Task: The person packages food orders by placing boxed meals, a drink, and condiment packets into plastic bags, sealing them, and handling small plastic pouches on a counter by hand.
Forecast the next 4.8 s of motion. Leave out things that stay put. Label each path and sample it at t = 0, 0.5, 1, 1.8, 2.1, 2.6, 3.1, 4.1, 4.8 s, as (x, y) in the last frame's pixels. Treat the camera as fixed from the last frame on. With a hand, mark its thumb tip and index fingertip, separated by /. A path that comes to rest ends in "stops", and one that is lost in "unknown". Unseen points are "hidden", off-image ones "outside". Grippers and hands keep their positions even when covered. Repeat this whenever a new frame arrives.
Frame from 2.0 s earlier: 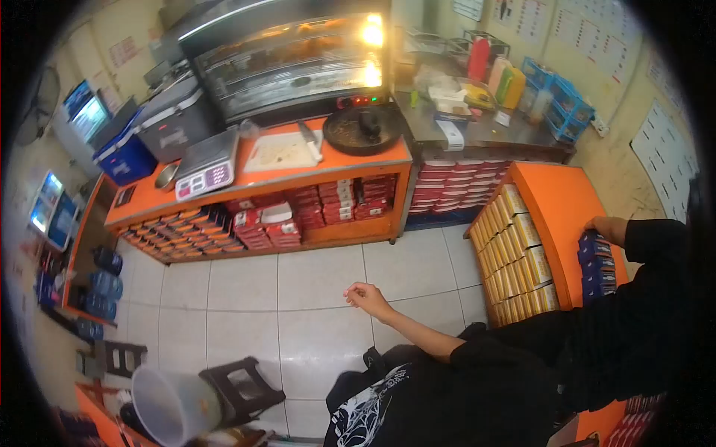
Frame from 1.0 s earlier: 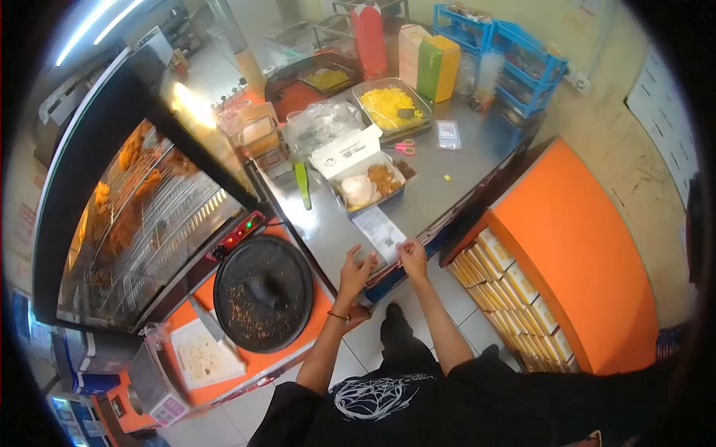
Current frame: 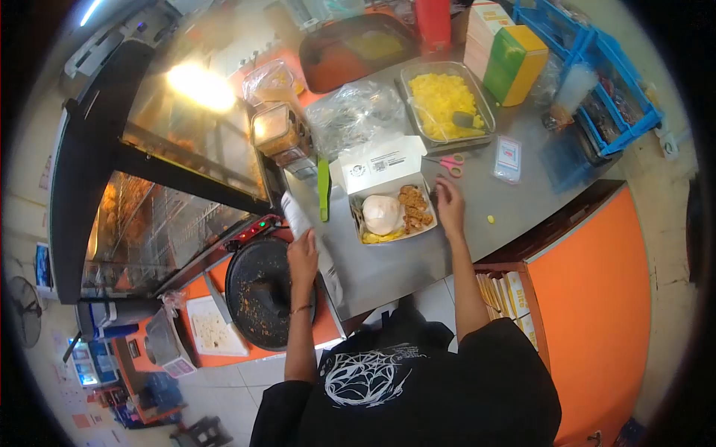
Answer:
orange meal box: (393, 209) (389, 216) (379, 288) outside outside hidden hidden hidden hidden
long paper receipt: (308, 237) (309, 203) (404, 322) outside outside hidden outside outside outside
brown sauce packet: (437, 222) (428, 271) (416, 322) outside outside hidden outside stops
left hand: (316, 246)/(318, 243) (342, 216)/(343, 203) (358, 245)/(378, 251) outside unknown
right hand: (441, 188)/(438, 178) (434, 198)/(427, 187) (403, 315)/(427, 312) outside unknown

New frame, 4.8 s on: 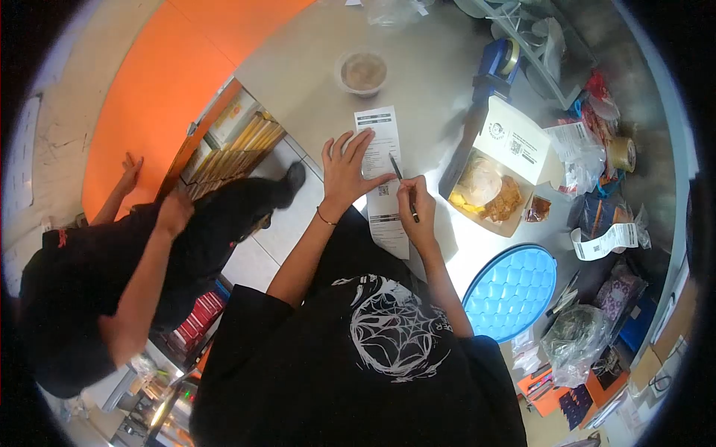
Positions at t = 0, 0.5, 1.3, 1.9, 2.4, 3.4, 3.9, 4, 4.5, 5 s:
orange meal box: (492, 186) (492, 186) (492, 186) (490, 186) (485, 188) (469, 206) (458, 213) stops
black pen: (404, 187) (400, 192) (406, 193) (444, 112) stops
left hand: (389, 177)/(372, 133) (391, 177)/(374, 135) (393, 178)/(372, 140) (410, 146)/(414, 132) (476, 144)/(482, 129) (450, 221)/(463, 209) outside outside outside outside
right hand: (401, 189)/(403, 189) (398, 194)/(400, 192) (404, 196)/(409, 194) (517, 211)/(530, 207) (542, 218)/(551, 212) (481, 253)/(492, 244) (489, 228)/(492, 221) (500, 190)/(504, 182) outside outside

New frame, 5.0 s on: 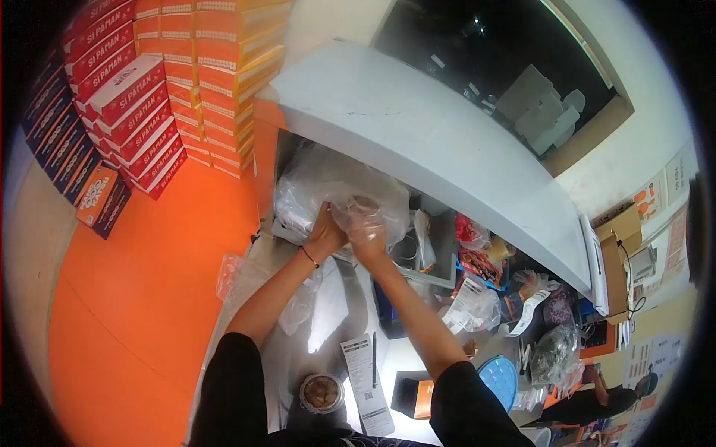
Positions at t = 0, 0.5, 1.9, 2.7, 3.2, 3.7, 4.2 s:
clear plastic carry bag: (358, 207) (361, 226) outside (472, 440) (464, 429) (448, 443) (407, 434)
left hand: (353, 225)/(356, 212) (358, 242)/(360, 223) outside/(523, 420) (481, 421)/(474, 418) (440, 430)/(433, 429) outside (434, 415)/(418, 415)
right hand: (342, 228)/(339, 210) (341, 234)/(343, 219) (498, 439)/(474, 440) (479, 443)/(466, 439) (489, 423)/(487, 426) (487, 429)/(499, 401) (449, 410)/(452, 401)

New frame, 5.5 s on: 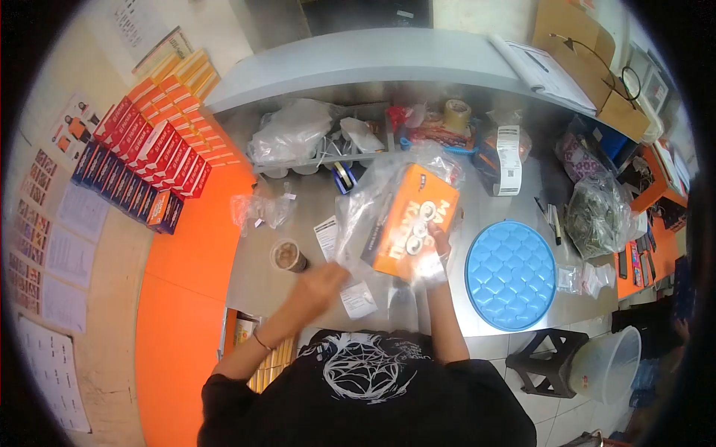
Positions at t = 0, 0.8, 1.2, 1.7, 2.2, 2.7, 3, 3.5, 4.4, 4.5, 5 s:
orange meal box: (412, 221) (407, 228) (436, 237) (427, 264) (401, 234) (401, 234) (401, 234) (400, 251) (420, 250) (411, 244) (411, 245)
brown sauce packet: (453, 215) (453, 215) (453, 215) (453, 215) (453, 215) (490, 208) (399, 258) (380, 273) hidden hidden hidden
clear plastic carry bag: (394, 223) (415, 232) (437, 251) (431, 269) (422, 239) (417, 238) (412, 238) (405, 241) (429, 240) (426, 231) (417, 236)
left hand: (336, 275)/(341, 268) (418, 311)/(417, 303) (404, 224)/(393, 203) (396, 248)/(401, 244) (428, 306)/(428, 305) (396, 265)/(386, 247) (391, 275)/(383, 227) (393, 201)/(403, 192) (394, 201)/(394, 198) (391, 185)/(389, 184) (389, 228)/(391, 211)
right hand: (427, 229)/(410, 215) (425, 252)/(427, 235) (447, 249)/(446, 234) (448, 258)/(432, 252) (460, 233)/(457, 239) (481, 217)/(486, 212) (415, 269)/(414, 257) (478, 254)/(467, 246) (496, 205)/(493, 200) (488, 199)/(492, 192) (439, 225)/(434, 212)

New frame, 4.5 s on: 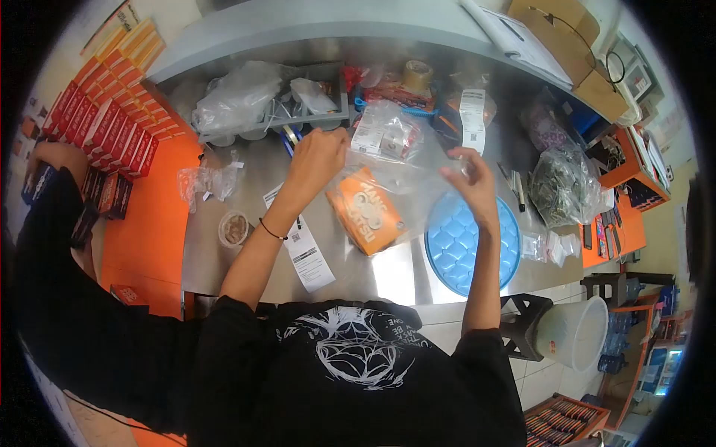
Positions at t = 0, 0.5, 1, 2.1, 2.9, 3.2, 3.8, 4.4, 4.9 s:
orange meal box: (366, 210) (365, 210) (357, 225) (372, 213) (377, 222) (382, 236) (391, 237) (383, 224) (381, 219)
clear plastic carry bag: (383, 198) (373, 203) (366, 194) (389, 212) (388, 222) (390, 233) (388, 222) (382, 218) (379, 208)
left hand: (342, 147)/(340, 147) (342, 193)/(343, 175) (353, 125)/(348, 125) (353, 216)/(363, 215) (363, 214)/(354, 196) (371, 212)/(384, 194) (355, 207)/(359, 190) (354, 242)/(332, 184) (369, 248)/(352, 219)
right hand: (453, 164)/(457, 156) (396, 190)/(390, 176) (351, 191)/(350, 184) (384, 198)/(384, 199) (374, 223)/(378, 214) (435, 277)/(428, 258) (446, 155)/(452, 148) (409, 246)/(419, 218) (410, 224)/(412, 212)

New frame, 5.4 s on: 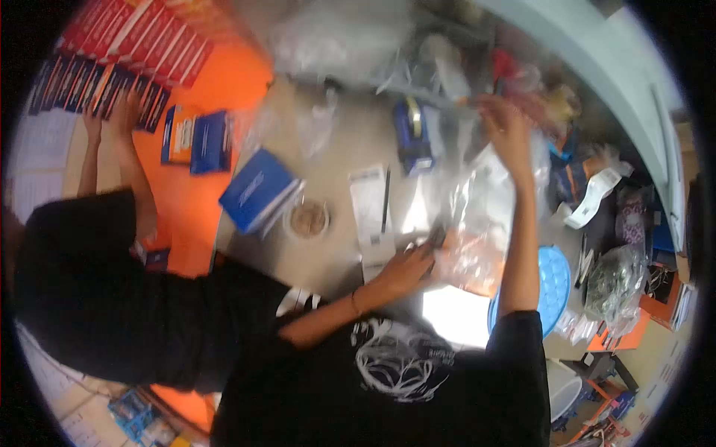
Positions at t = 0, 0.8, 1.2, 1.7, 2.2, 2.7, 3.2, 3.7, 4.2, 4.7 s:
clear plastic carry bag: (472, 242) (468, 242) (468, 242) (468, 242) (474, 271) (447, 273) (458, 256) stops
small clear plastic pouch: hidden (446, 56) (458, 67) (512, 155) (581, 321) hidden hidden hidden hidden hidden
pile of clear plastic bags: (336, 39) (336, 39) (336, 39) (336, 39) (336, 39) (336, 39) (336, 39) (336, 39) (336, 39) (353, 9)
left hand: (432, 282)/(440, 251) (432, 258)/(436, 246) (426, 252)/(430, 241) (462, 237)/(434, 194) (509, 310)/(511, 293) (506, 327)/(520, 309) (381, 135)/(377, 97) (355, 70)/(359, 26) (362, 62)/(374, 28) (352, 21)/(343, 2)
right hand: (483, 113)/(481, 101) (446, 68)/(446, 70) (469, 60)/(471, 54) (530, 165)/(532, 152) (582, 333)/(586, 323) (459, 254)/(456, 243) (530, 242)/(524, 225) (380, 79)/(374, 79) (431, 55)/(431, 52) (415, 78)/(419, 80)

